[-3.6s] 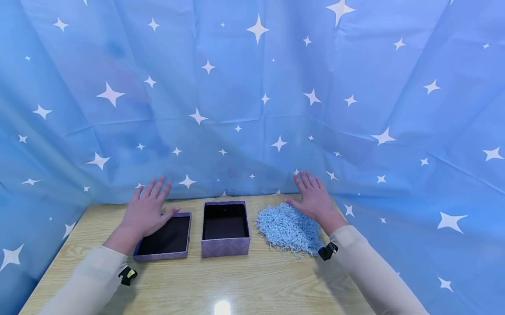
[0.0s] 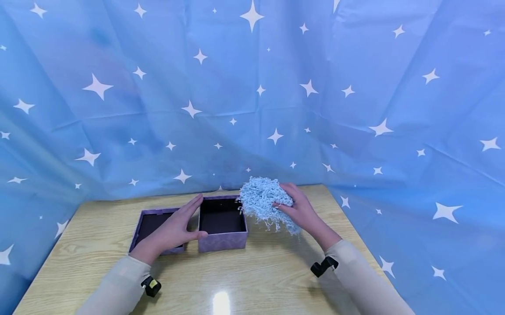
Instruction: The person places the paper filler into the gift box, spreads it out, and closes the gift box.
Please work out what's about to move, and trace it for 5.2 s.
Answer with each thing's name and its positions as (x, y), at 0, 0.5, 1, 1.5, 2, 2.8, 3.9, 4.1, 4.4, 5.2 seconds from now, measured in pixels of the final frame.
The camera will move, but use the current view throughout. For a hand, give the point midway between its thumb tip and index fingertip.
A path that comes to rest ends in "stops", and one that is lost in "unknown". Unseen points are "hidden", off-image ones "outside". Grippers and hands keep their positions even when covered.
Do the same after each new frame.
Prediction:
light blue shredded paper filler: (266, 201) (241, 207) (225, 215) (218, 214) (214, 218) (215, 221) stops
right hand: (281, 195) (254, 197) (231, 207) (216, 211) (214, 215) (213, 221) (223, 225) (222, 220) (218, 222) (214, 221)

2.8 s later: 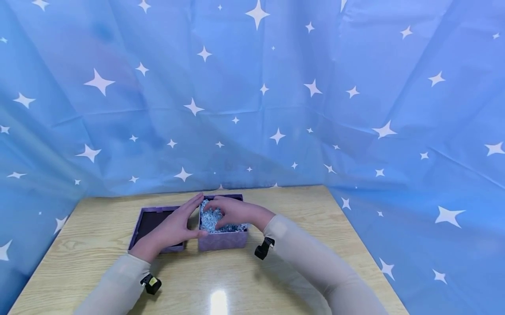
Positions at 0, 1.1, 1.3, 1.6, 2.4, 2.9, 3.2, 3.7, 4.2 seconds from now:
right hand: (214, 221) (224, 224) (223, 219) (218, 221) (214, 220) (213, 225) (212, 226) (218, 220) (214, 223)

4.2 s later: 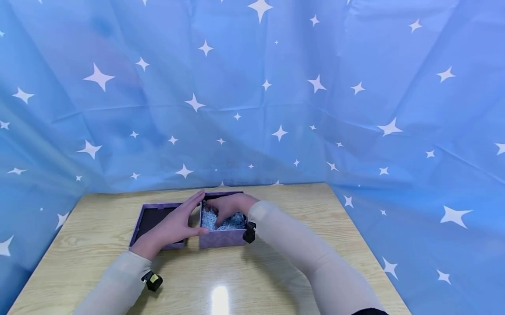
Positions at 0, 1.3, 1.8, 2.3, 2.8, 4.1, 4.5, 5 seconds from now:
right hand: (215, 221) (212, 216) (224, 221) (222, 218) (215, 220) (217, 222) (207, 213) (211, 217)

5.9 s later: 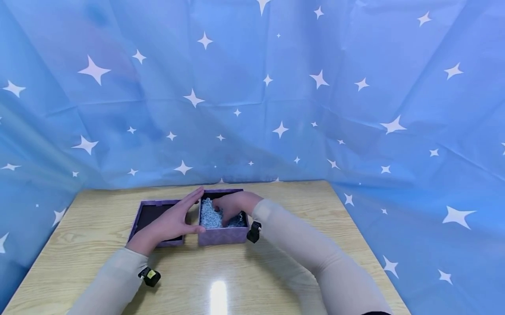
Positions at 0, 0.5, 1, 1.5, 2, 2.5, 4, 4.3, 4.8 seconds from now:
right hand: (223, 221) (218, 224) (222, 224) (230, 224) (225, 223) (221, 216) (212, 215) (211, 218) (211, 224)

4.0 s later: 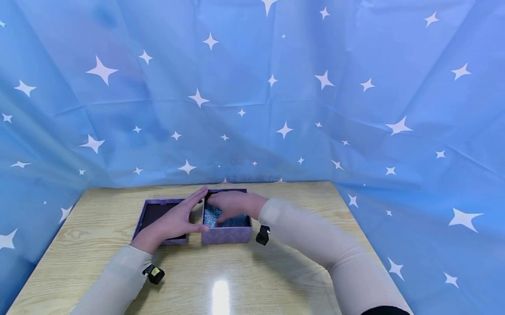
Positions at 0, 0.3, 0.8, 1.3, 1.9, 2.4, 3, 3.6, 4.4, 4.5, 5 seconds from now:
right hand: (215, 215) (215, 217) (215, 224) (216, 223) (225, 223) (234, 219) (233, 220) (226, 222) (222, 223) (221, 222) (234, 220)

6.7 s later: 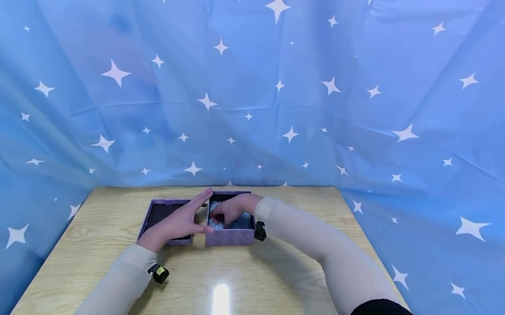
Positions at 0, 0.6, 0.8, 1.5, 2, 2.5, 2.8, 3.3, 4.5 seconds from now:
purple gift box lid: (166, 222) (166, 222) (166, 222) (166, 222) (166, 222) (166, 222) (166, 222) (167, 222) (168, 205)
right hand: (226, 228) (224, 229) (224, 228) (230, 223) (230, 215) (190, 215) (177, 225) (185, 227) (188, 207)

